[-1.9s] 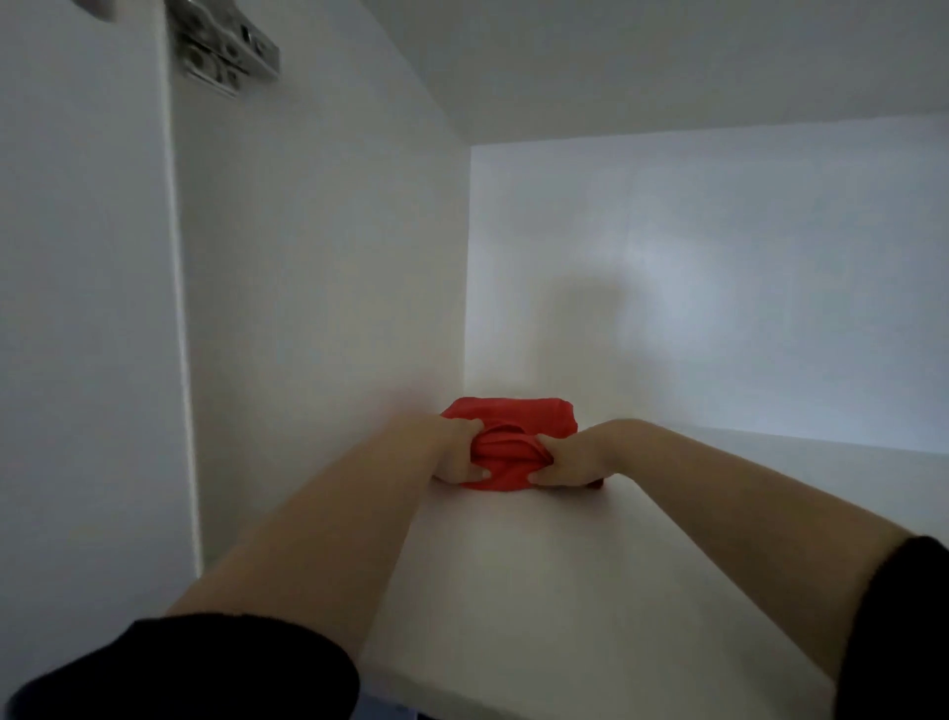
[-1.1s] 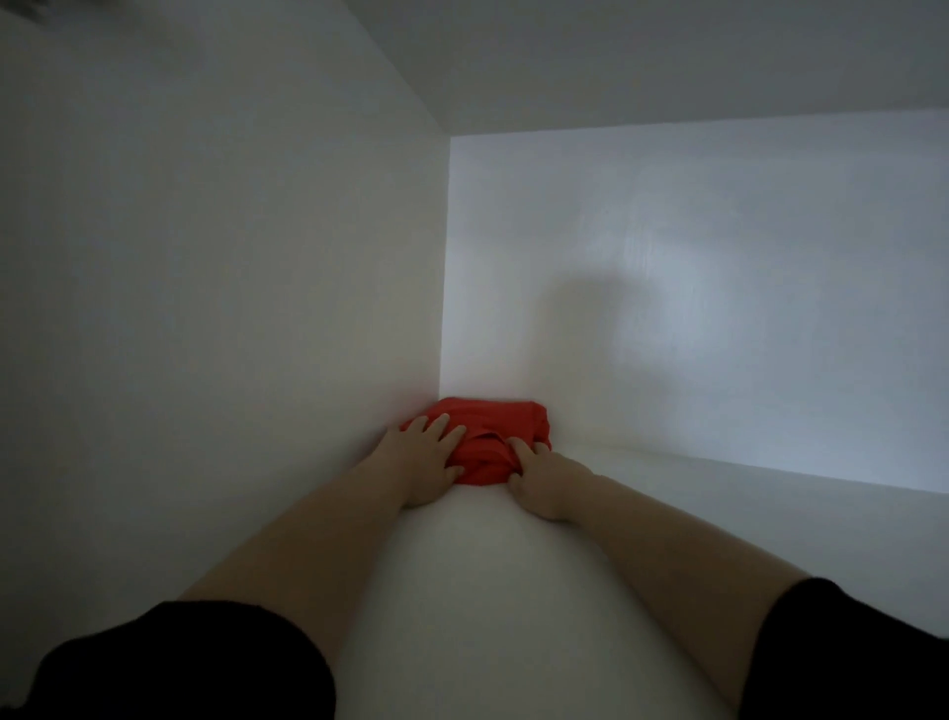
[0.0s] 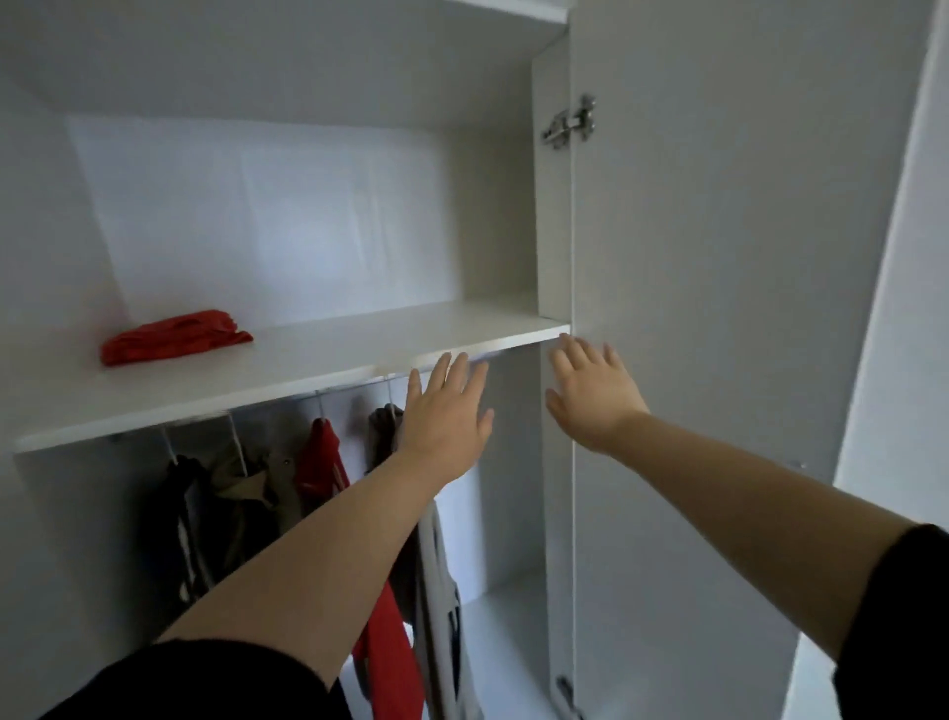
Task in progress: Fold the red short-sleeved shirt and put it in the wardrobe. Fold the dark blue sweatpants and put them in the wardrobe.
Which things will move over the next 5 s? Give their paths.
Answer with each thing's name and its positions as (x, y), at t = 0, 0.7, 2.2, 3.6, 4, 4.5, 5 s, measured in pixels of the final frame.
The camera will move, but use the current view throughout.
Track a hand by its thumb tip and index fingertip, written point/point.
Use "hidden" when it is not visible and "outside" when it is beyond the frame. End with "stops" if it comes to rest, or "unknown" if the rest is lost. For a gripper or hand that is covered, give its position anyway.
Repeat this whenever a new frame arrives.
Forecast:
left hand: (487, 405)/(478, 358) outside unknown
right hand: (547, 385)/(552, 345) outside unknown

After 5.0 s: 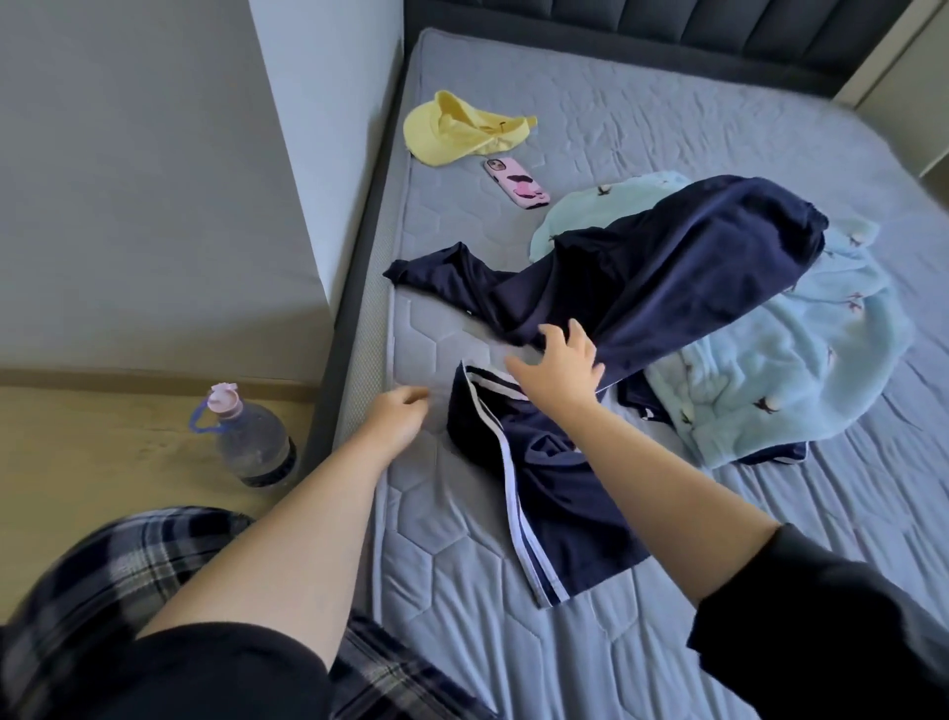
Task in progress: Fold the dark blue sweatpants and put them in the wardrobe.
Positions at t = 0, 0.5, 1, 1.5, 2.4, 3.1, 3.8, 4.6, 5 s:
dark blue sweatpants with white stripes: (630, 315) (550, 339) (492, 381) (470, 442) (460, 435) (445, 437) (423, 415) hidden hidden
left hand: (423, 399)/(427, 388) (390, 363)/(405, 365) (420, 409)/(426, 401) (398, 355)/(404, 378) (417, 352)/(437, 358) (378, 338)/(392, 323) (360, 304)/(386, 284) unknown
right hand: (509, 360)/(541, 328) (467, 413)/(421, 404) (531, 371)/(599, 338) (474, 427)/(459, 422) (493, 385)/(481, 347) (477, 387)/(426, 335) (434, 303)/(408, 288) unknown

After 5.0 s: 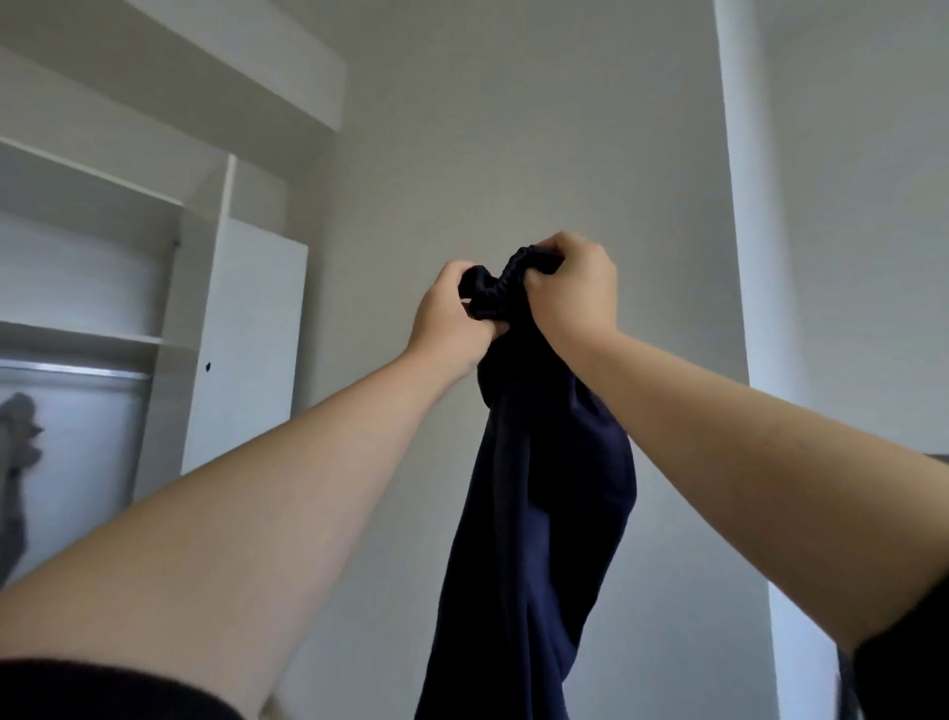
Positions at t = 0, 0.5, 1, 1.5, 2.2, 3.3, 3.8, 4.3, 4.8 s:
dark blue sweatpants with white stripes: (531, 520) (496, 594) (483, 576) (471, 639) (516, 664) (525, 689) (461, 638) (410, 544) (426, 553)
left hand: (504, 322)/(490, 278) (456, 382)/(436, 369) (384, 362)/(361, 343) (376, 434)/(351, 411) (431, 502)/(446, 485) (476, 451)/(522, 483) (439, 458)/(448, 463) (413, 369)/(407, 372) (422, 387)/(414, 394)
right hand: (543, 273)/(528, 256) (518, 406)/(529, 408) (566, 399)/(564, 386) (554, 433)/(553, 433) (589, 453)/(566, 461) (511, 503)/(525, 482) (497, 464)/(488, 445) (474, 364)/(462, 357) (474, 411)/(474, 413)

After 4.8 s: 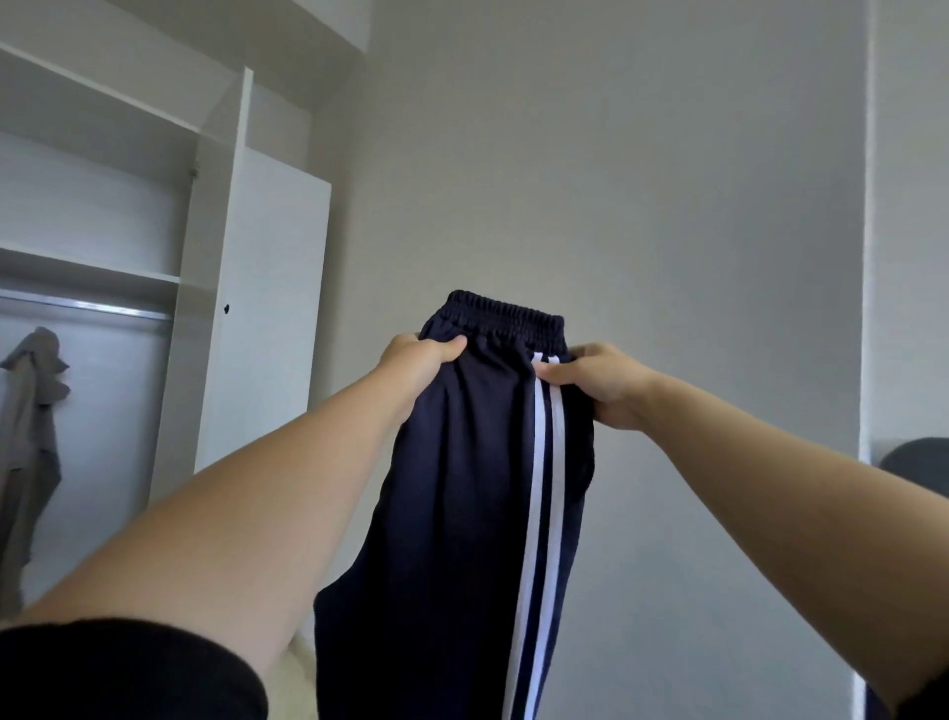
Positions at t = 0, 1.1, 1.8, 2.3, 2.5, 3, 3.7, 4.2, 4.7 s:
dark blue sweatpants with white stripes: (467, 534) (553, 567) (669, 534) outside outside outside outside outside outside
left hand: (467, 341)/(457, 348) (526, 347)/(539, 384) (650, 295)/(653, 343) outside outside outside outside outside unknown
right hand: (529, 372)/(529, 374) (616, 428)/(607, 419) (764, 282)/(762, 312) outside outside outside outside unknown

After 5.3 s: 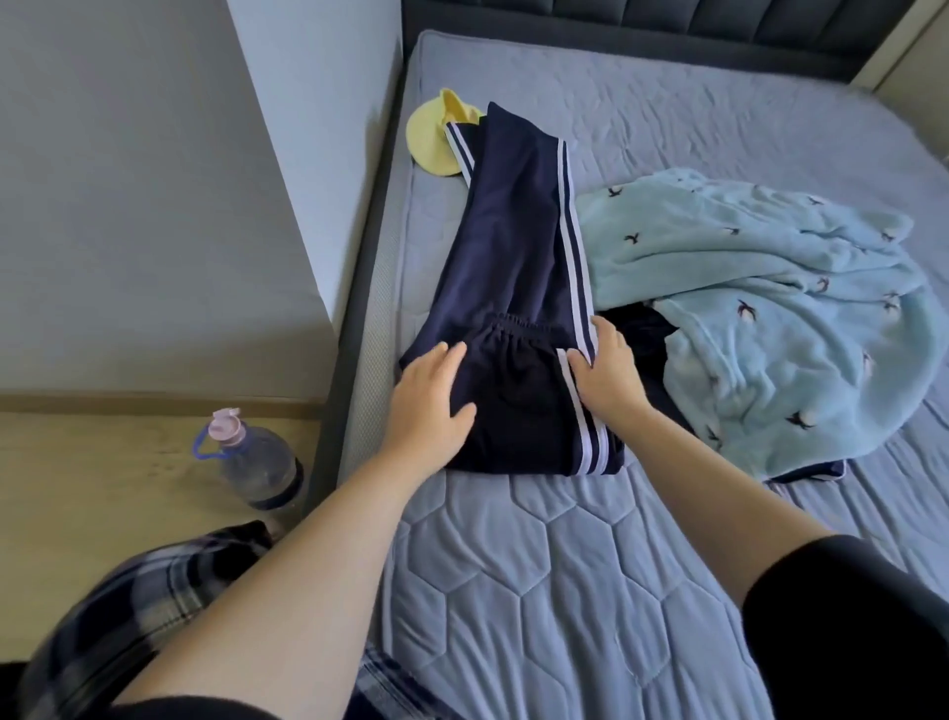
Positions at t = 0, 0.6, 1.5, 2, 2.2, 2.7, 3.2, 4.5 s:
dark blue sweatpants with white stripes: (516, 319) (507, 324) (509, 316) (509, 430) (509, 396) (500, 351) stops
left hand: (472, 396)/(457, 336) (470, 426)/(460, 384) (445, 436)/(488, 415) (440, 494)/(486, 504) (451, 380)/(469, 366) (433, 375)/(409, 318) (480, 459)/(468, 373) (415, 401)/(412, 358)
right hand: (571, 345)/(589, 320) (552, 390)/(562, 352) (551, 449)/(515, 412) (594, 521)/(575, 511) (590, 411)/(578, 411) (553, 336)/(545, 290) (494, 438)/(513, 366) (593, 437)/(595, 461)

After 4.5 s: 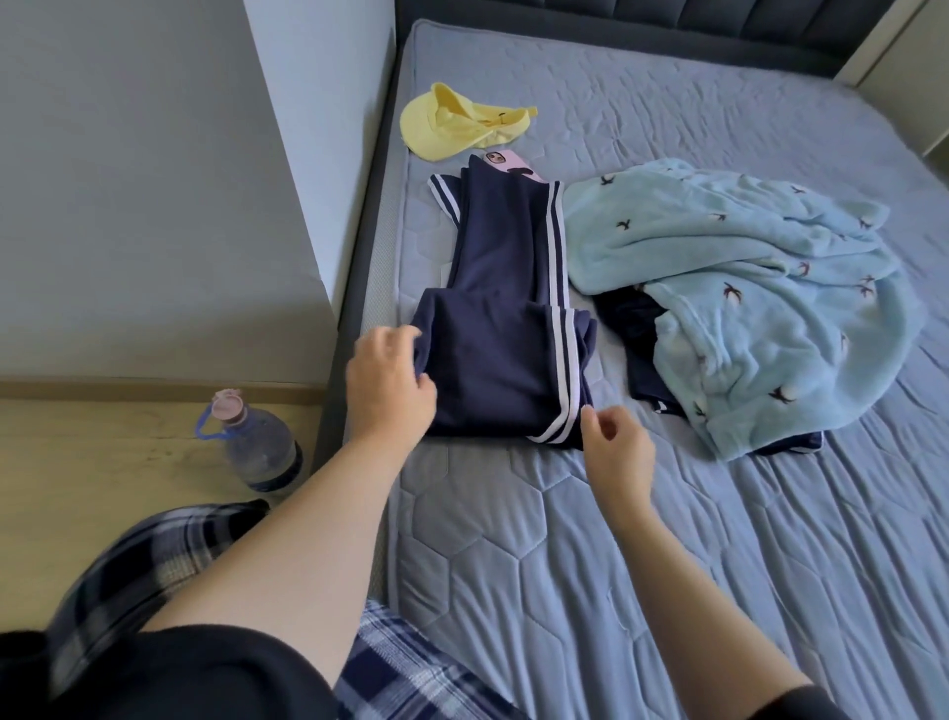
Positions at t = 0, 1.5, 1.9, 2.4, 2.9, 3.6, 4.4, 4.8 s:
dark blue sweatpants with white stripes: (501, 327) (494, 318) (488, 318) (491, 327) (490, 340) (494, 369) stops
left hand: (417, 377)/(413, 335) (448, 391)/(478, 351) (434, 384)/(464, 344) (430, 441)/(469, 407) (443, 443)/(467, 434) (484, 418)/(480, 376) (472, 407)/(471, 366) (476, 413)/(476, 369)
right hand: (587, 410)/(589, 433) (523, 419)/(551, 409) (540, 430)/(549, 428) (560, 378)/(575, 391) (568, 340)/(582, 366) (578, 362)/(584, 363) (575, 373)/(572, 365) (617, 355)/(608, 341)

